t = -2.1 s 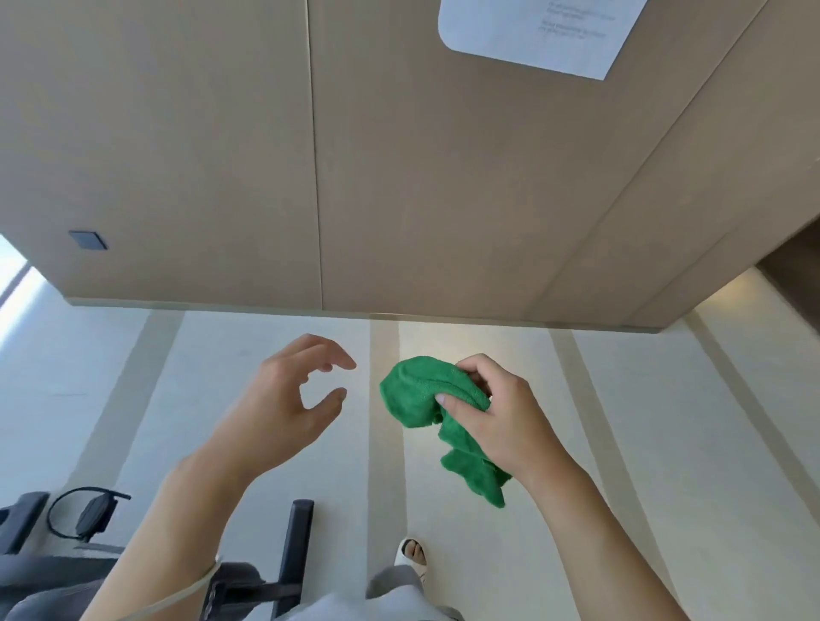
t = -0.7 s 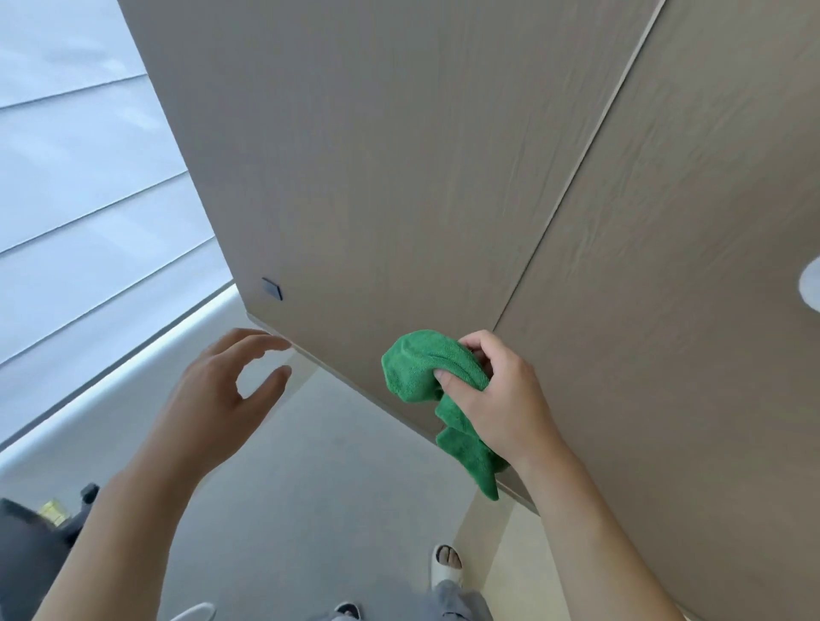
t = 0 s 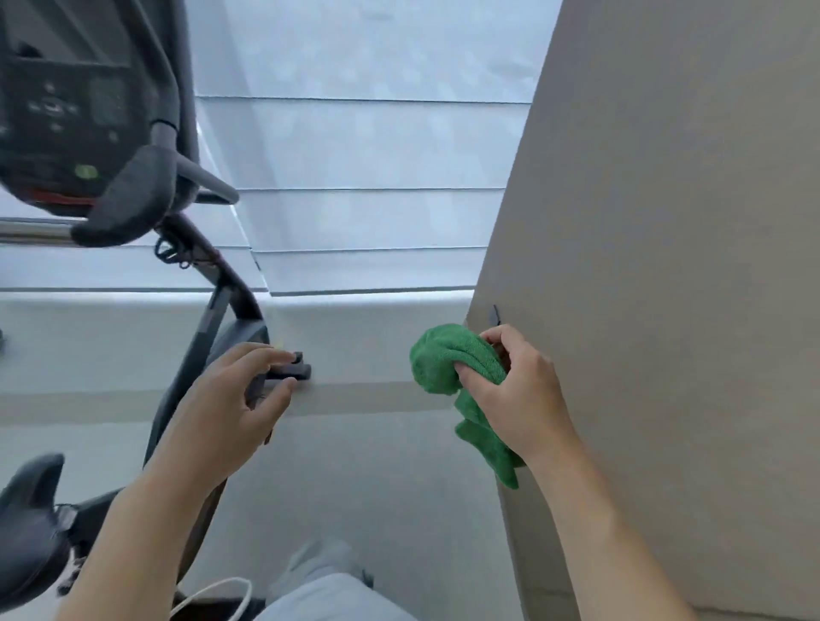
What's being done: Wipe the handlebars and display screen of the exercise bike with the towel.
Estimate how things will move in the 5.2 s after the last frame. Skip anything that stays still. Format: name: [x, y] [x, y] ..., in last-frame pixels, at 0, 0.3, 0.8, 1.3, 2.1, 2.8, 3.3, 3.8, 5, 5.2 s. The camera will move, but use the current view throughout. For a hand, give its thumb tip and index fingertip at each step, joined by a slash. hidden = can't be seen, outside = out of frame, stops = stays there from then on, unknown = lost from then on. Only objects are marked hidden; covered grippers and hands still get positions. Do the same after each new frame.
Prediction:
green towel: [461, 371] [349, 307] [202, 204] [136, 121] [152, 200] [117, 194] [143, 193] [103, 216] [144, 199] [139, 199]
left hand: [292, 385]/[297, 362] [199, 340]/[203, 322] [79, 251]/[79, 233] [68, 237]/[65, 220] [79, 233]/[58, 210] stops
right hand: [459, 366]/[472, 354] [351, 303]/[358, 285] [209, 192]/[197, 169] [141, 118]/[127, 93] [90, 138]/[96, 140] [115, 193]/[125, 187] [97, 142]/[117, 145] [95, 218]/[102, 207] [100, 138]/[121, 144] [97, 140]/[116, 145]

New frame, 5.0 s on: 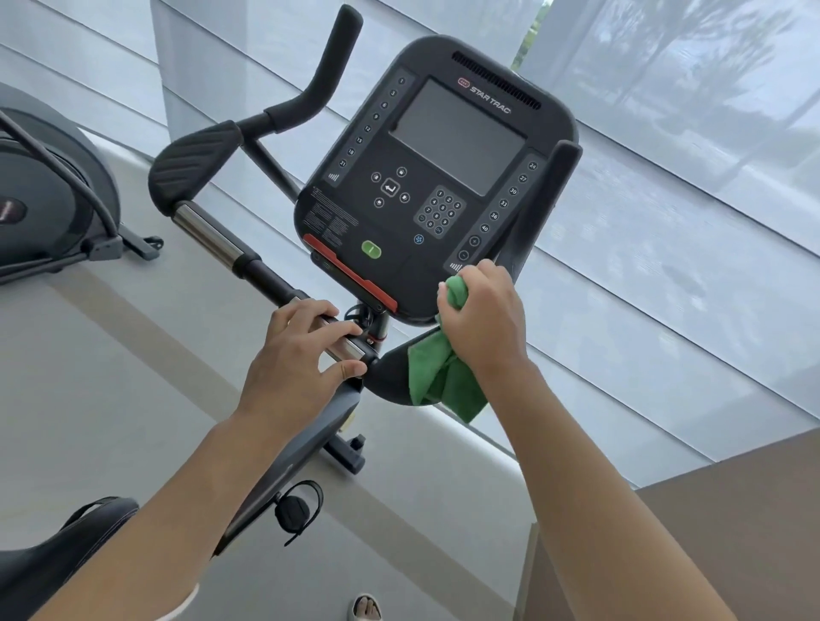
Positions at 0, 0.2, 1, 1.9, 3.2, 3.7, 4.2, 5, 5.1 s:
green towel: [442, 365] [438, 363] [389, 386] [387, 393] [561, 310] [559, 180] [575, 178] [520, 205] [515, 226]
left hand: [359, 364]/[356, 327] [361, 364]/[357, 328] [355, 363]/[356, 328] [359, 368]/[357, 334] [482, 307]/[492, 289] [483, 286]/[489, 267] [487, 288]/[495, 272] [491, 297]/[497, 280] [492, 296]/[498, 280]
right hand: [448, 285]/[463, 301] [444, 284]/[460, 303] [372, 304]/[393, 321] [376, 389]/[390, 404] [564, 270]/[580, 266] [562, 121]/[571, 109] [551, 131]/[555, 131] [542, 158]/[543, 144] [537, 164]/[538, 154]

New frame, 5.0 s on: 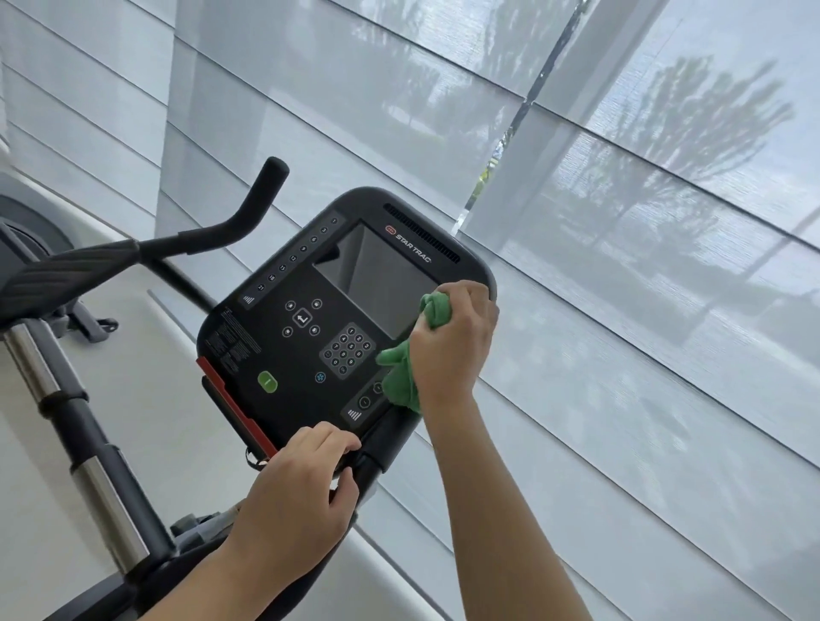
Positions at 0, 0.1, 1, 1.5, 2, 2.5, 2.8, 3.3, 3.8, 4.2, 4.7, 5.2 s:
green towel: [404, 365] [400, 386] [415, 368] [368, 477] [380, 408] [324, 584] [347, 481] [363, 535] [338, 470] [351, 557] [343, 485] [452, 449]
left hand: [349, 477]/[362, 455] [350, 477]/[363, 454] [299, 514]/[318, 488] [288, 515]/[305, 503] [278, 514]/[295, 502] [264, 509]/[272, 501] [268, 509]/[277, 501] [273, 498]/[278, 495] [257, 524]/[269, 517] [258, 524]/[269, 512] [243, 518]/[260, 522] [380, 454]/[392, 438]
right hand: [431, 318]/[428, 306] [429, 322]/[427, 313] [403, 387]/[409, 370] [374, 487]/[362, 481] [363, 414]/[364, 411] [325, 511]/[309, 537] [344, 452]/[331, 458] [301, 477]/[340, 481] [330, 507]/[328, 476] [297, 487]/[331, 489] [326, 525]/[325, 500] [474, 416]/[472, 404]

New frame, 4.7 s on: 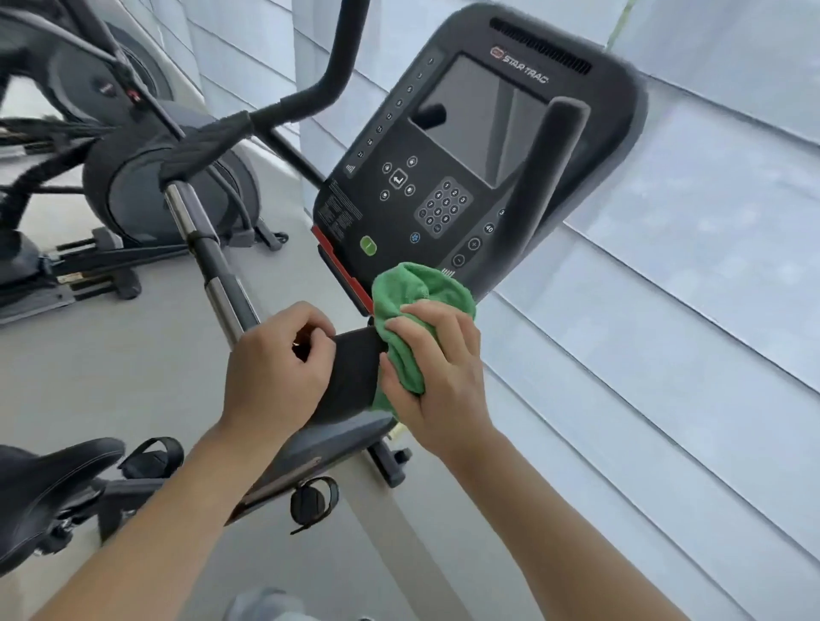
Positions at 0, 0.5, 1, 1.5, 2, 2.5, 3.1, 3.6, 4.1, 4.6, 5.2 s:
green towel: [410, 314] [537, 281] [544, 182] [525, 315] [509, 254] [486, 335] [442, 332] [502, 259] [457, 288] [475, 288] [422, 290]
left hand: [316, 330]/[332, 337] [452, 289]/[468, 274] [460, 285]/[469, 272] [460, 283]/[468, 275] [458, 282]/[463, 277] [447, 275]/[461, 274] [409, 257]/[430, 255] [359, 319]/[363, 340] [326, 331]/[337, 350] [317, 334]/[336, 344] [298, 354]/[313, 347]
right hand: [390, 346]/[393, 327] [571, 241]/[570, 227] [544, 171]/[609, 121] [528, 303]/[535, 269] [549, 220]/[539, 194] [487, 327]/[490, 329] [422, 352]/[426, 324] [485, 262]/[488, 228] [391, 312]/[384, 320] [406, 292]/[419, 324] [382, 313]/[387, 329]

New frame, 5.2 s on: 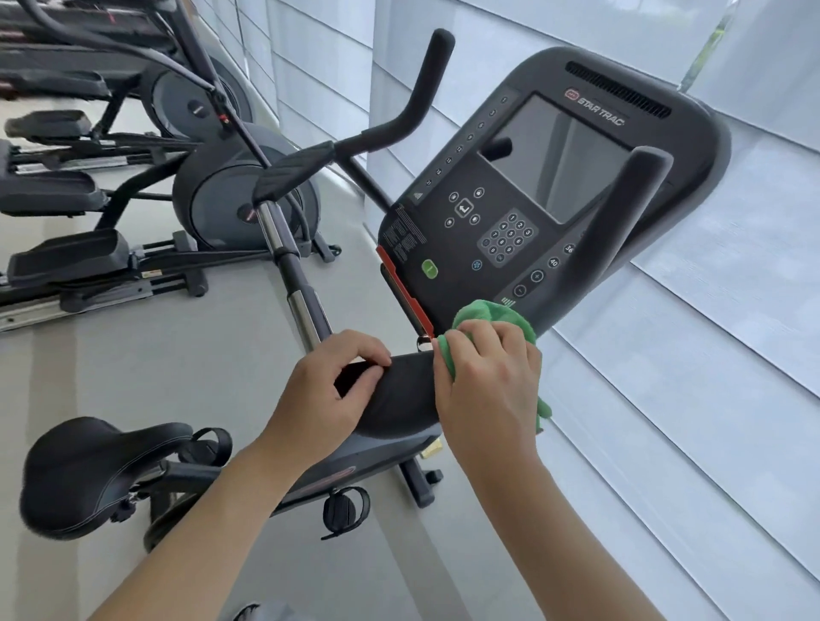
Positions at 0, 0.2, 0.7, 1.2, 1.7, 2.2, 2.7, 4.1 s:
green towel: [492, 320] [485, 322] [473, 333] [338, 431] [392, 377] [297, 398] [364, 369] [295, 344]
left hand: [370, 368]/[386, 364] [375, 374]/[384, 366] [355, 387]/[374, 356] [323, 407]/[349, 359] [327, 408]/[342, 357] [297, 357]/[313, 328] [230, 312]/[243, 310] [164, 333]/[173, 333]
right hand: [452, 338]/[455, 353] [448, 346]/[451, 352] [433, 354]/[436, 353] [334, 409]/[351, 396] [387, 343]/[391, 352] [303, 355]/[304, 360] [282, 328]/[324, 302] [278, 279]/[301, 275]

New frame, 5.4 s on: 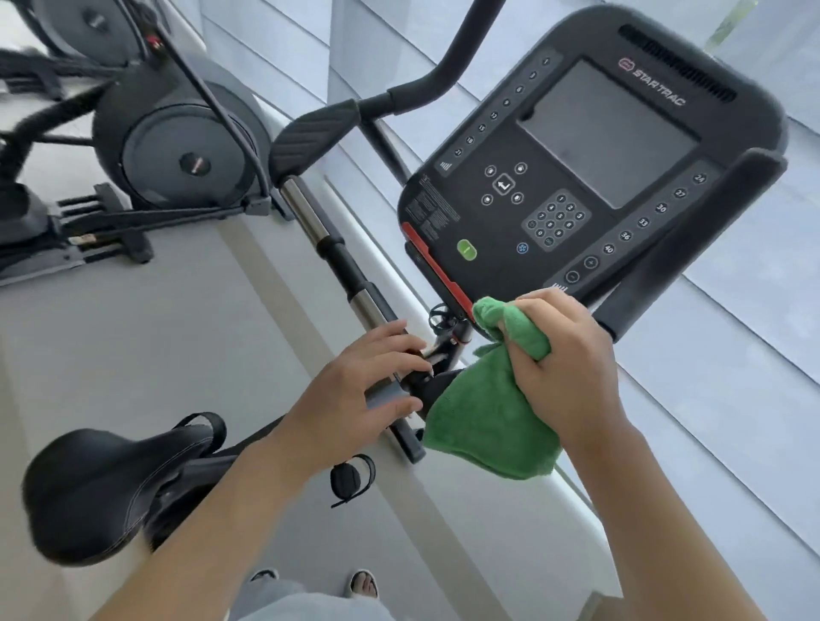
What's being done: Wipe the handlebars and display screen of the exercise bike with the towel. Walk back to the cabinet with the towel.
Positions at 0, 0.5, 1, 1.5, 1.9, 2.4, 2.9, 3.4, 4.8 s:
green towel: [493, 403] [412, 382] [261, 571] outside outside outside outside hidden hidden
left hand: [413, 401]/[428, 368] [359, 479]/[357, 445] outside/[144, 592] outside outside outside unknown
right hand: [519, 332]/[506, 321] [422, 400]/[417, 397] [251, 543]/[217, 547] outside outside outside outside unknown

